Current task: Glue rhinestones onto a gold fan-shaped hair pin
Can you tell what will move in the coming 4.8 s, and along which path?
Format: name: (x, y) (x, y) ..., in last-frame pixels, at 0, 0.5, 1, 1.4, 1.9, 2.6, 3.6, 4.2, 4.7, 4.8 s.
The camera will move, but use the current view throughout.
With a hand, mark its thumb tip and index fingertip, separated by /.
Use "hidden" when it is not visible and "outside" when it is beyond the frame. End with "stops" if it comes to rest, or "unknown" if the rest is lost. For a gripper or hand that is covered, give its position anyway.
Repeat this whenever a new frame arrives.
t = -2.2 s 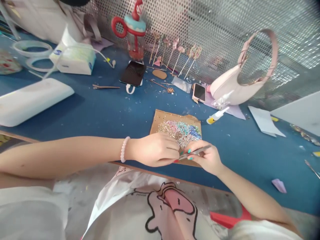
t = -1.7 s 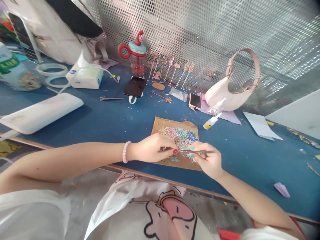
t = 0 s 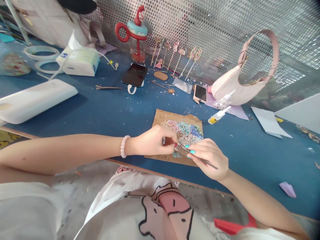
left hand: (173, 145)/(174, 150) (172, 144)/(174, 148) (174, 144)/(178, 147) (174, 144)/(177, 146) (172, 146)/(176, 148) (175, 137)/(171, 142) (175, 144)/(178, 147) (176, 145)/(179, 147) stops

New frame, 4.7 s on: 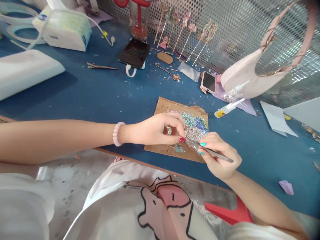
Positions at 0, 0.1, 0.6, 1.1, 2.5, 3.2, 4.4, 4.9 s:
metal tweezers: (210, 151) (209, 151) (209, 151) (209, 150) (202, 152) (201, 154) (200, 155) (204, 153)
left hand: (183, 140)/(183, 142) (182, 139)/(183, 142) (182, 139)/(185, 141) (180, 138)/(183, 141) (179, 133)/(180, 140) (178, 142)/(178, 147) (177, 141)/(180, 147) (176, 130)/(175, 136)
right hand: (198, 150)/(202, 147) (198, 150)/(203, 147) (198, 150)/(202, 146) (198, 150)/(203, 146) (198, 154)/(194, 156) (197, 154)/(192, 160) (196, 155)/(192, 159) (197, 151)/(193, 154)

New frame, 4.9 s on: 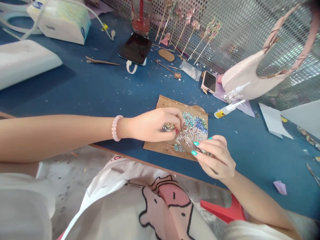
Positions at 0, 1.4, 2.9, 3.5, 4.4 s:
metal tweezers: (204, 153) (214, 136) (215, 123) (214, 121) (205, 128)
cardboard tray of rhinestones: (179, 127) (179, 127) (180, 131) (178, 132) (169, 138)
gold fan-shaped hair pin: (178, 147) (186, 148) (186, 101) (177, 100) (181, 106)
left hand: (176, 130)/(176, 136) (174, 135)/(172, 139) (169, 102)/(176, 103) (166, 100)/(168, 102) (169, 106)/(172, 109)
right hand: (197, 151)/(193, 154) (205, 135)/(204, 131) (208, 122)/(207, 119) (208, 121)/(209, 119) (199, 131)/(202, 127)

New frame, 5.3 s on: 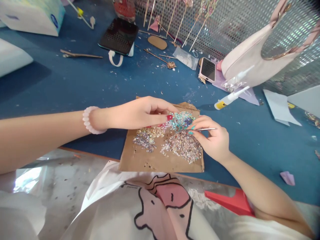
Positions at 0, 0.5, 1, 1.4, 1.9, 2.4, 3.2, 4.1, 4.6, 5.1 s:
metal tweezers: (201, 129) (201, 129) (201, 130) (200, 130) (201, 129) (200, 129) (207, 143) (206, 155) (205, 158) (203, 158)
right hand: (190, 131)/(193, 131) (191, 130)/(193, 130) (190, 132)/(191, 132) (190, 132)/(191, 131) (191, 130)/(192, 130) (190, 130)/(191, 130) (197, 147)/(198, 147) (197, 157)/(197, 159) (196, 160)/(196, 162) (192, 161)/(191, 160)

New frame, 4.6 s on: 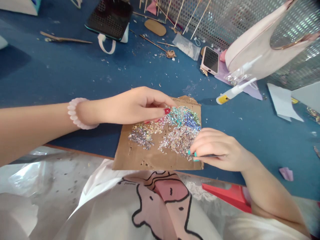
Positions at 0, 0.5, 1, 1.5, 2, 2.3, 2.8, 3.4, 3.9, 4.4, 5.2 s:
metal tweezers: (206, 156) (204, 156) (205, 152) (204, 152) (201, 142) (201, 142) (204, 141) (206, 142) (205, 144) stops
left hand: (167, 113)/(179, 114) (169, 114)/(181, 113) (169, 113)/(180, 113) (170, 114)/(182, 109) (169, 114)/(182, 112) (168, 112)/(182, 111) (169, 112)/(180, 116) (169, 113)/(183, 112) (169, 113)/(179, 117) (169, 113)/(179, 116) (169, 114)/(187, 111)
right hand: (197, 158)/(196, 160) (192, 158)/(191, 158) (192, 154)/(190, 155) (191, 154)/(189, 155) (188, 143)/(187, 145) (189, 144)/(189, 145) (192, 142)/(192, 145) (194, 144)/(193, 146) (193, 146)/(193, 150) stops

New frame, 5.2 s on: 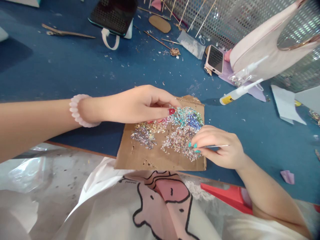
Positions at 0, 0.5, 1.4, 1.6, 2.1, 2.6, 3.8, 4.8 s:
gold fan-shaped hair pin: (181, 114) (180, 113) (181, 108) stops
left hand: (173, 114)/(192, 111) (175, 113)/(185, 114) (174, 117)/(183, 113) (174, 118)/(187, 112) (170, 117)/(185, 114) (171, 118)/(188, 110) (171, 119)/(186, 105) (172, 118)/(187, 112)
right hand: (196, 147)/(195, 151) (196, 148)/(195, 151) (196, 142)/(196, 145) (195, 141)/(195, 145) (194, 144)/(194, 147) (195, 142)/(194, 146) (195, 146)/(194, 151) (195, 152)/(195, 156)

